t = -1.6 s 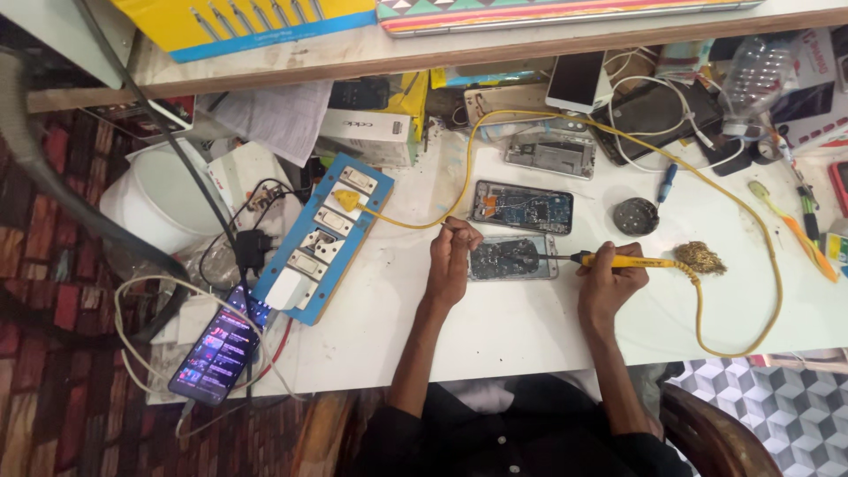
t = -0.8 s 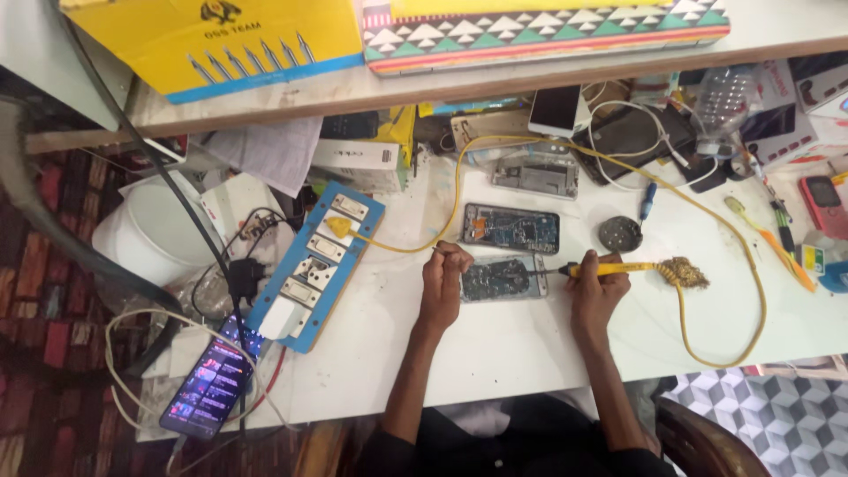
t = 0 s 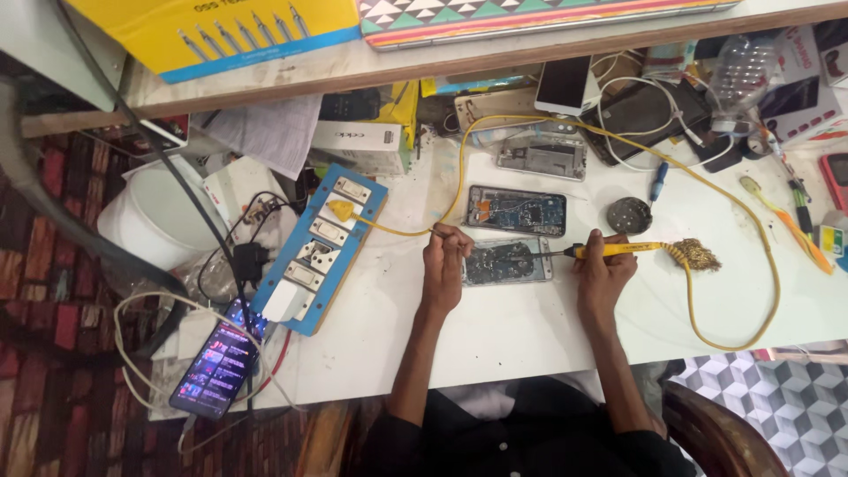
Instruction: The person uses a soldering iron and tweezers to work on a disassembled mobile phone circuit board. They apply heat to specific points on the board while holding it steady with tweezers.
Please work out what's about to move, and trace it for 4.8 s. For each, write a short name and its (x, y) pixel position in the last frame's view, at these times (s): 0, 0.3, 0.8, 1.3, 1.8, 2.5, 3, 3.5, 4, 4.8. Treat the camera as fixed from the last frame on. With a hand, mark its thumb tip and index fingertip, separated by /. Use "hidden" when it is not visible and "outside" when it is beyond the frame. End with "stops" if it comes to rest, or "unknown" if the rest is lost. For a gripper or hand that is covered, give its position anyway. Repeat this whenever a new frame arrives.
yellow soldering iron: (592, 250) (592, 250) (591, 252) (595, 254) (594, 255) (589, 259) (591, 265) (586, 277) (524, 325) (520, 327)
right hand: (596, 230)/(591, 248) (597, 230)/(592, 247) (597, 233)/(592, 249) (601, 235)/(599, 251) (602, 238)/(601, 249) (595, 241)/(593, 256) (596, 245)/(594, 258) (586, 259)/(592, 269) (518, 306)/(526, 325) (516, 311)/(525, 330)

